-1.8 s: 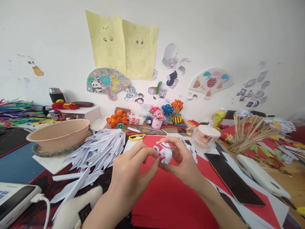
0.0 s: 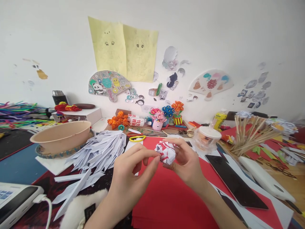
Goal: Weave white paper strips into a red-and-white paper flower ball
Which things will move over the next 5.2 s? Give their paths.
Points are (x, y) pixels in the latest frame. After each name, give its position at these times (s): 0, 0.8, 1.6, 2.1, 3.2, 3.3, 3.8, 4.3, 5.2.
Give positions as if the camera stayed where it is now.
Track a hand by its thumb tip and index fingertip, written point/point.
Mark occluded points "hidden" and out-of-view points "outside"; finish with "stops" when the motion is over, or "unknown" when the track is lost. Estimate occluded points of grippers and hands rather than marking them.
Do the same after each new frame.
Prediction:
left hand: (156, 157)/(162, 160) (153, 159)/(159, 164) (156, 162)/(159, 160) (155, 170)/(158, 160) (155, 173)/(161, 160) (155, 172)/(161, 160) (154, 169)/(160, 159) (155, 174)/(159, 160) (159, 162)/(164, 165)
right hand: (162, 162)/(165, 144) (160, 168)/(158, 141) (162, 165)/(158, 140) (165, 160)/(157, 137) (164, 161)/(155, 140) (164, 162)/(156, 140) (165, 161)/(155, 139) (163, 162)/(156, 140) (165, 164)/(164, 140)

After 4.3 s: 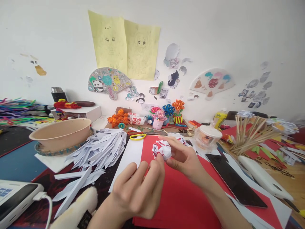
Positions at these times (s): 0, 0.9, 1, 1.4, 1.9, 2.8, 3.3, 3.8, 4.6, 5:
red-and-white paper flower ball: (162, 150) (165, 149) (165, 149) (163, 150) (162, 151) (164, 148) (165, 144) (168, 139) (163, 132) (163, 130)
left hand: (158, 172)/(161, 159) (161, 160)/(167, 164) (161, 159)/(165, 165) (157, 158)/(158, 163) (157, 155)/(155, 162) (156, 156)/(158, 158) (158, 149)/(151, 131) (172, 147)/(168, 133) (166, 138)/(160, 122) (166, 139)/(162, 119)
right hand: (166, 161)/(158, 138) (167, 162)/(166, 138) (166, 163)/(166, 140) (162, 161)/(164, 141) unknown

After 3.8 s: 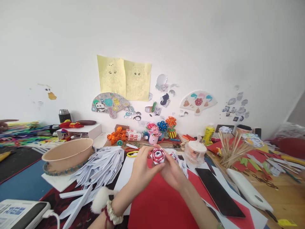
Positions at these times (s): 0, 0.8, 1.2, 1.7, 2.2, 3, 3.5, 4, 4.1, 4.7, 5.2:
red-and-white paper flower ball: (158, 156) (154, 151) (153, 150) (153, 151) (151, 152) (152, 150) (152, 150) (153, 148) (153, 148) (151, 154) (151, 155)
left hand: (162, 163)/(159, 151) (157, 156)/(152, 143) (156, 157)/(153, 140) (153, 158)/(153, 144) (144, 150)/(143, 151) (147, 152)/(147, 154) (146, 152)/(147, 156) (147, 154)/(151, 154) (147, 154)/(151, 154) (147, 152)/(147, 149) (148, 155)/(148, 150)
right hand: (163, 150)/(155, 145) (159, 147)/(151, 150) (160, 152)/(152, 144) (159, 153)/(152, 145) (151, 158)/(152, 144) (151, 157)/(153, 142) (150, 157)/(151, 142) (152, 154)/(155, 140) (152, 154)/(154, 140) (155, 154)/(146, 148) (156, 153)/(146, 149)

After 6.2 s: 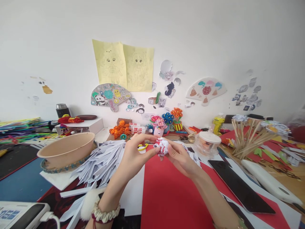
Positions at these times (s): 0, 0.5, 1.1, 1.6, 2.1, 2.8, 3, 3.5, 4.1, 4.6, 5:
red-and-white paper flower ball: (162, 147) (161, 147) (162, 146) (163, 147) (163, 146) (163, 146) (163, 146) (163, 144) (163, 142) (163, 141) (164, 140)
left hand: (159, 147)/(157, 142) (158, 147)/(157, 143) (159, 146)/(158, 142) (160, 147)/(158, 142) (160, 147)/(159, 143) (160, 147)/(159, 143) (160, 146)/(159, 142) (157, 144)/(157, 141) (156, 142)/(158, 147) (159, 144)/(160, 147) (159, 142)/(161, 149)
right hand: (166, 145)/(155, 140) (165, 146)/(155, 139) (167, 145)/(155, 141) (168, 145)/(155, 141) (168, 145)/(156, 140) (168, 145)/(156, 141) (168, 145)/(156, 140) (168, 143)/(157, 135) (165, 145)/(161, 133) (164, 144)/(159, 134) (167, 142)/(159, 131)

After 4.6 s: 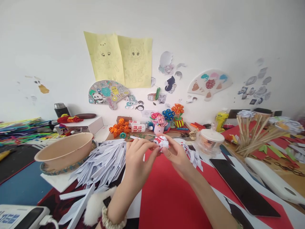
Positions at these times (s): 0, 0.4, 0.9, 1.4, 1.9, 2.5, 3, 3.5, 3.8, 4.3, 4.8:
left hand: (156, 147)/(157, 150) (156, 145)/(159, 153) (155, 145)/(154, 150) (157, 145)/(155, 148) (155, 146)/(155, 151) (153, 144)/(153, 147) (157, 148)/(158, 151) (155, 148)/(159, 153) (156, 149)/(160, 152) (158, 150)/(161, 153) (157, 156)/(164, 152)
right hand: (162, 147)/(157, 136) (166, 145)/(158, 132) (165, 147)/(155, 134) (165, 148)/(157, 133) (165, 148)/(156, 134) (171, 142)/(159, 132) (166, 149)/(160, 132) (162, 152)/(165, 133) (163, 151)/(164, 133) (165, 150)/(165, 131) (166, 151)/(165, 131)

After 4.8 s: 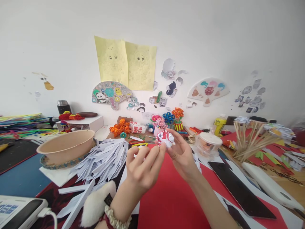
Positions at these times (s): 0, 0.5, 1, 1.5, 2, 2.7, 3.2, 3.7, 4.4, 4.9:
left hand: (159, 151)/(166, 147) (160, 143)/(161, 146) (159, 143)/(160, 148) (157, 143)/(159, 149) (160, 146)/(165, 148) (160, 145)/(164, 150) (157, 143)/(160, 148) (156, 143)/(158, 149) (158, 146)/(164, 147) (158, 144)/(163, 146)

